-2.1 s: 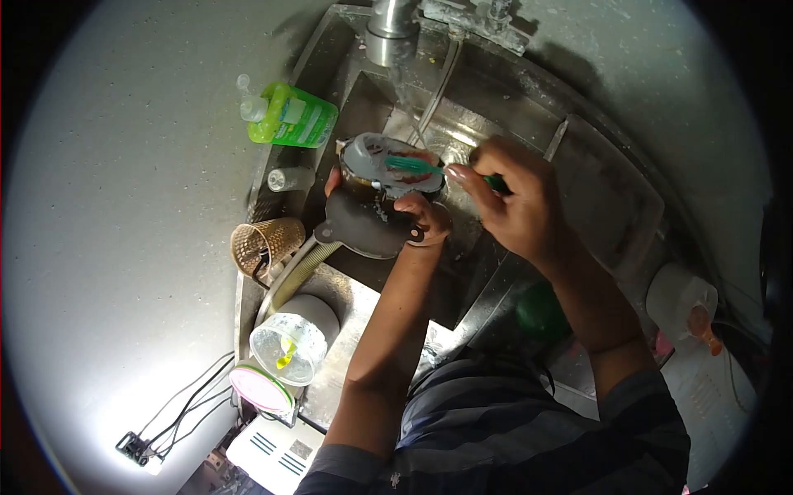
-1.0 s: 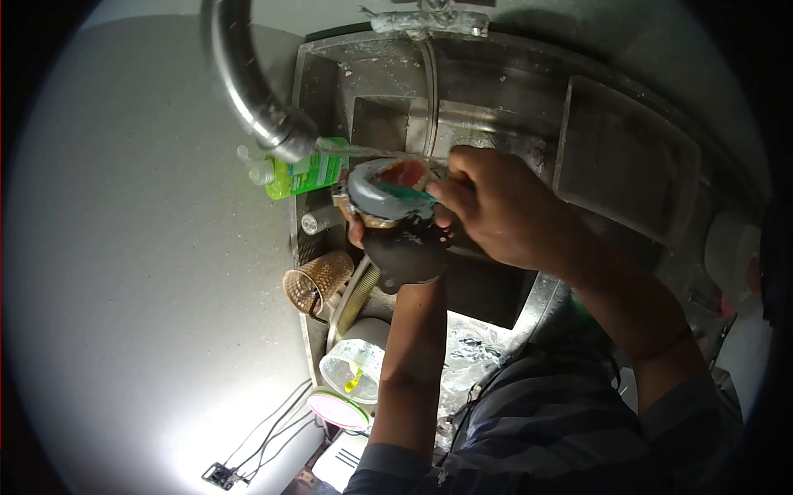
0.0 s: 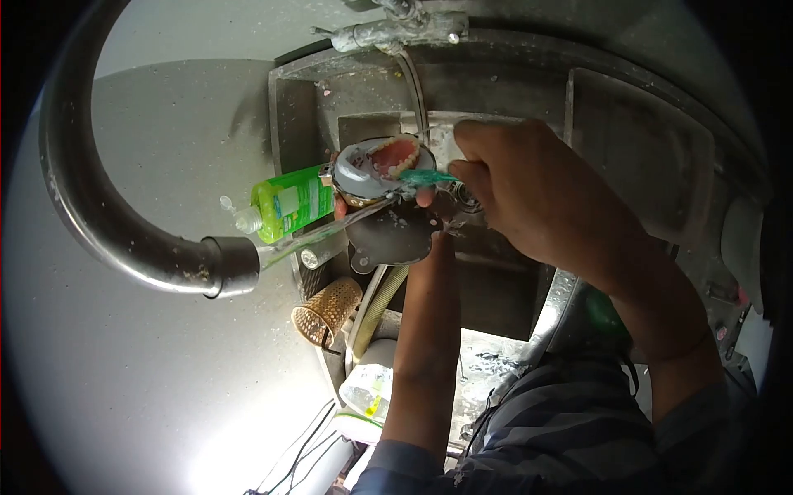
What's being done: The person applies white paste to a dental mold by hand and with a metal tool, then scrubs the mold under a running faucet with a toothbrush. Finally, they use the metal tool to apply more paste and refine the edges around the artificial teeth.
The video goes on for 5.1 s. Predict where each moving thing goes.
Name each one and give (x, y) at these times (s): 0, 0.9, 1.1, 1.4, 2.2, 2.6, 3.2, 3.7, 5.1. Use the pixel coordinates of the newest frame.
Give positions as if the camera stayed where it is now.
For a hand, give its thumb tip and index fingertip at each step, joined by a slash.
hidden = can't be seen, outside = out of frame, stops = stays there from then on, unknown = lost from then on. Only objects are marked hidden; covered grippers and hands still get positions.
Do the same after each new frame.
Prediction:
metal dental mold with denture: (382, 177) (400, 190) (395, 194) (400, 190) (399, 191) (429, 203) (425, 220) (421, 232) (411, 211)
green toothbrush: (452, 179) (437, 191) (453, 195) (440, 194) (451, 203) (475, 182) (457, 204) (455, 197) (450, 173)
left hand: (336, 198)/(367, 143) (374, 204)/(393, 177) (401, 198)/(400, 196) (427, 230)/(378, 204) (404, 225)/(399, 186) (356, 212)/(409, 168) (351, 218)/(407, 186) (354, 218)/(411, 198) (340, 198)/(406, 180)
right hand: (455, 172)/(476, 175) (444, 187)/(473, 193) (470, 189)/(488, 191) (458, 196)/(476, 186) (464, 202)/(483, 195) (488, 170)/(523, 163) (472, 199)/(481, 179) (466, 199)/(477, 178) (455, 169)/(470, 149)

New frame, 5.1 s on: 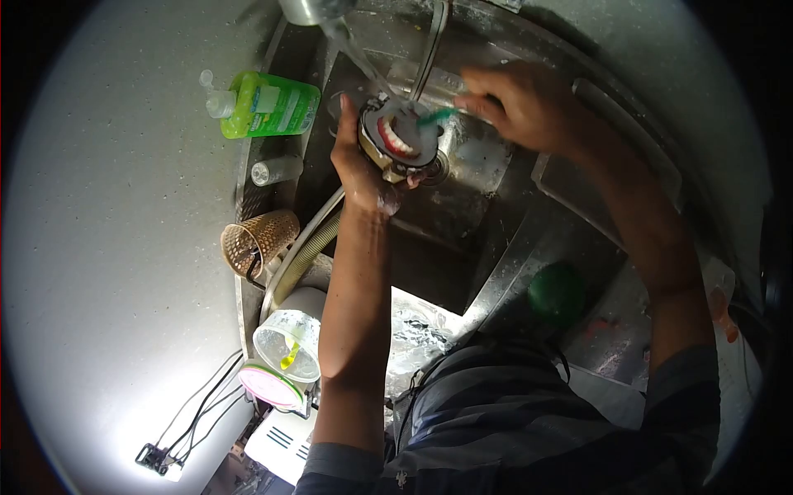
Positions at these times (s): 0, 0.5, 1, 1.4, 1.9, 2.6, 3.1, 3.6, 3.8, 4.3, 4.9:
metal dental mold with denture: (400, 136) (405, 119) (400, 130) (400, 139) (375, 166) (396, 157) (415, 161) (406, 158) (375, 157) (393, 165) (398, 169)
green toothbrush: (454, 111) (450, 95) (455, 96) (470, 121) (492, 205) (424, 83) (417, 115) (402, 108) (445, 95) (448, 142) (484, 121)
left hand: (334, 102)/(406, 106) (339, 80)/(410, 91) (334, 101)/(407, 97) (342, 135)/(400, 108) (329, 148)/(383, 133) (325, 149)/(393, 122) (353, 132)/(422, 128) (343, 127)/(414, 127) (311, 139)/(380, 121) (330, 146)/(397, 121) (336, 147)/(394, 126)
right hand: (460, 108)/(479, 97) (459, 90)/(492, 82) (464, 110)/(477, 97) (475, 125)/(460, 90) (462, 179)/(414, 152) (416, 95)/(428, 82) (437, 109)/(443, 102) (408, 99)/(424, 97) (440, 90)/(464, 93) (423, 134)/(377, 87) (433, 131)/(407, 51)

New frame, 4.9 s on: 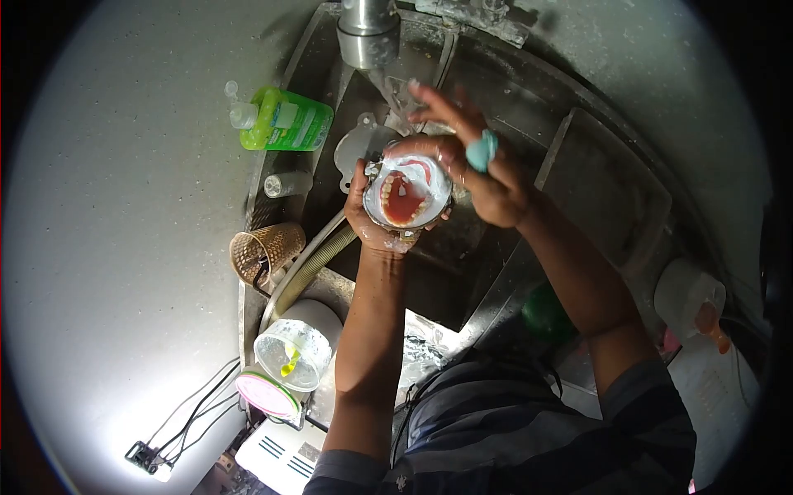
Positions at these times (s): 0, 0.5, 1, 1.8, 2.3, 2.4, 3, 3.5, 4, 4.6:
metal dental mold with denture: (406, 189) (385, 173) (389, 165) (388, 158) (418, 158) (417, 163) (425, 189) (410, 196) (430, 173) (441, 166)
green toothbrush: (487, 150) (461, 204) (450, 205) (434, 205) (437, 179) (422, 200) (426, 109) (425, 105) (445, 117) (425, 97)
left hand: (350, 166)/(405, 149) (323, 169)/(372, 137) (333, 165)/(378, 132) (336, 166)/(377, 137) (377, 155)/(402, 133) (383, 153)/(408, 133) (380, 147)/(431, 155) (379, 157)/(423, 183) (391, 130)/(442, 150) (393, 128)/(445, 136)
right hand: (440, 156)/(423, 84) (429, 190)/(426, 117) (428, 195)/(451, 118) (421, 199)/(436, 120) (420, 169)/(442, 93) (413, 175)/(426, 100) (422, 170)/(429, 129) (419, 159)/(429, 141) (441, 115)/(466, 110) (408, 112)/(444, 107)

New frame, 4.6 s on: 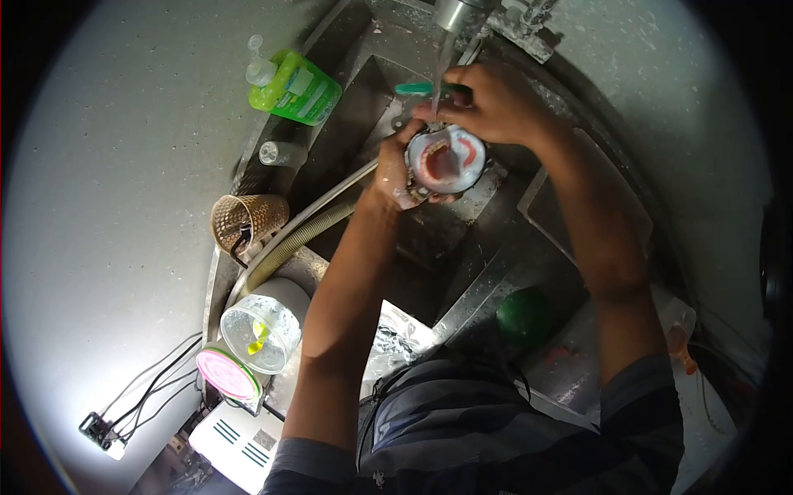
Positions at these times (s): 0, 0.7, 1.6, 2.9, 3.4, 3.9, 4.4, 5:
metal dental mold with denture: (445, 158) (412, 121) (391, 119) (408, 122) (399, 126) (434, 102) (380, 221) (343, 282)
green toothbrush: (446, 89) (453, 200) (445, 198) (477, 190) (444, 182) (491, 130) (415, 183) (371, 230)
left hand: (406, 114)/(452, 132) (368, 114)/(407, 104) (346, 113)/(377, 97) (366, 105)/(407, 91) (350, 114)/(382, 97) (397, 91)/(428, 80) (325, 204)/(383, 186) (300, 263)/(346, 247)
right hand: (428, 100)/(461, 103) (432, 177)/(437, 108) (424, 187)/(434, 107) (476, 160)/(452, 108) (452, 155)/(444, 92) (462, 149)/(443, 107) (384, 225)/(389, 197) (356, 277)/(360, 245)

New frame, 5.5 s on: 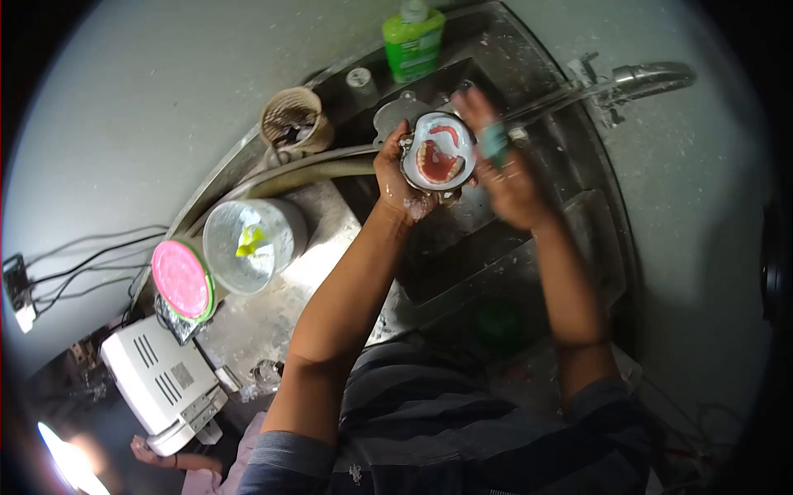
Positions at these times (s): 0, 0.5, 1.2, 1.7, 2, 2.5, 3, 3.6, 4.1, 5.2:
metal dental mold with denture: (439, 152) (514, 152) (468, 155) (465, 163) (470, 182) (458, 188) (496, 147) (507, 136) (497, 134) (514, 128)
green toothbrush: (497, 151) (551, 154) (496, 138) (496, 153) (482, 132) (470, 152) (515, 116) (530, 107) (528, 105) (562, 155)
left hand: (397, 125)/(454, 135) (494, 100)/(522, 119) (438, 118)/(474, 130) (442, 123)/(472, 142) (467, 137)/(485, 165) (464, 154)/(474, 193) (497, 110)/(511, 138) (512, 97)/(525, 123) (491, 87)/(514, 123) (485, 89)/(515, 95)
right hand: (465, 157)/(474, 92) (523, 146)/(523, 104) (480, 151)/(487, 125) (469, 160)/(469, 144) (488, 180)/(480, 149) (472, 186)/(474, 163) (514, 155)/(506, 119) (517, 136)/(521, 106) (511, 133)/(511, 107) (565, 157)/(568, 159)

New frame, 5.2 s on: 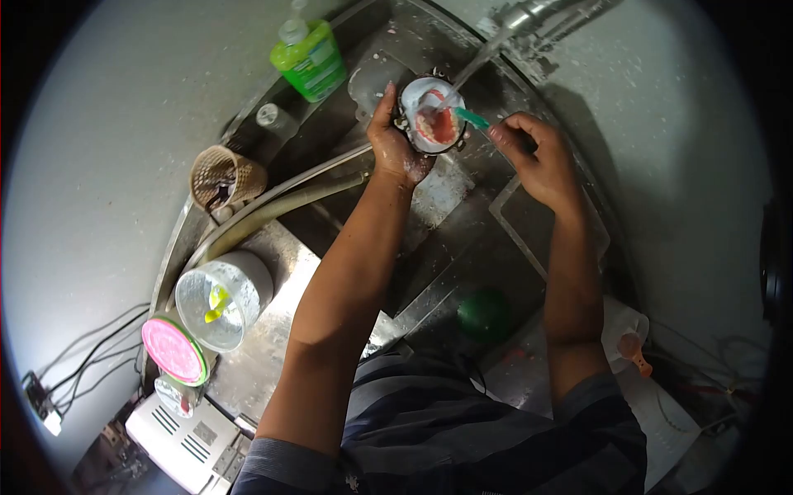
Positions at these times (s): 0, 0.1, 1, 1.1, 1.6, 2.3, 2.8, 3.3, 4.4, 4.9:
metal dental mold with denture: (432, 115) (436, 119) (395, 131) (399, 130) (413, 127) (406, 129) (406, 124) (424, 128) (317, 338) (291, 357)
green toothbrush: (492, 127) (500, 130) (447, 134) (452, 132) (465, 124) (464, 151) (471, 138) (467, 142) (336, 332) (311, 365)
left hand: (387, 85)/(426, 78) (394, 88)/(432, 86) (348, 112)/(388, 96) (349, 113)/(388, 98) (372, 105)/(406, 97) (359, 108)/(388, 97) (366, 99)/(389, 93) (371, 119)/(405, 102) (273, 334)/(290, 309) (263, 359)/(264, 334)
right hand: (495, 129)/(501, 130) (498, 126)/(505, 125) (449, 132)/(459, 136) (456, 130)/(466, 136) (469, 120)/(478, 127) (470, 152)/(470, 150) (478, 139)/(476, 133) (463, 121)/(440, 149) (340, 329)/(355, 326) (309, 363)/(316, 360)

